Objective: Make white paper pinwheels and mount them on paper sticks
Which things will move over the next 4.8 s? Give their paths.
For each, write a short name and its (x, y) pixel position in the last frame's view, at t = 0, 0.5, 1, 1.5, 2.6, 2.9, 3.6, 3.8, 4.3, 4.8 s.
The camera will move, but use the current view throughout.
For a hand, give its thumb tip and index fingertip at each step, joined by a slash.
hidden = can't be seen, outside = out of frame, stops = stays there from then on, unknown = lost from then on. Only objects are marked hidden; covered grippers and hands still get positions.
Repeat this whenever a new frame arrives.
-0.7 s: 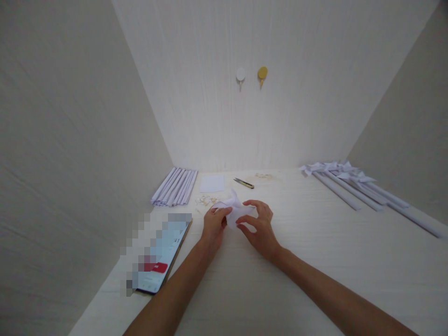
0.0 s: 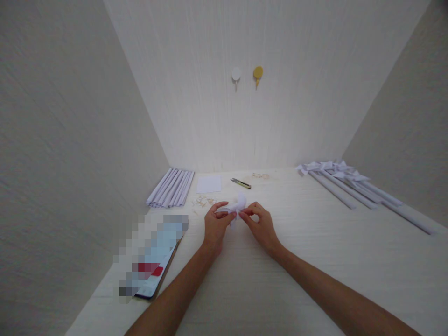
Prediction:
white paper pinwheel: (234, 207) (235, 208) (235, 206) (237, 208) (239, 221) (228, 266) (218, 256) (228, 213) (225, 204) (228, 203)
left hand: (237, 213)/(228, 204) (238, 213)/(228, 206) (239, 213)/(223, 202) (237, 214)/(223, 204) (236, 226)/(231, 213) (221, 264)/(233, 242) (213, 247)/(223, 230) (225, 213)/(221, 207) (222, 206)/(213, 207) (227, 207)/(218, 207)
right hand: (240, 213)/(240, 216) (241, 212)/(241, 217) (242, 212)/(242, 218) (241, 212)/(248, 205) (256, 202)/(256, 205) (210, 213)/(210, 215) (216, 204)/(213, 207) (242, 193)/(243, 195) (251, 198)/(250, 198) (235, 210)/(235, 215)

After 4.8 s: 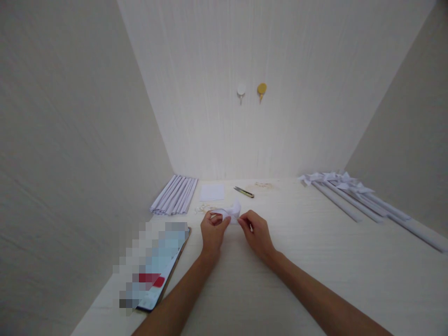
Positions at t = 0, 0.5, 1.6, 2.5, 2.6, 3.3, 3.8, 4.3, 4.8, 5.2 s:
left hand: (231, 217)/(222, 216) (234, 219)/(225, 217) (234, 220)/(222, 207) (234, 218)/(223, 207) (234, 218)/(223, 206) (235, 219)/(223, 209) (235, 218)/(222, 206) (233, 217)/(220, 207) stops

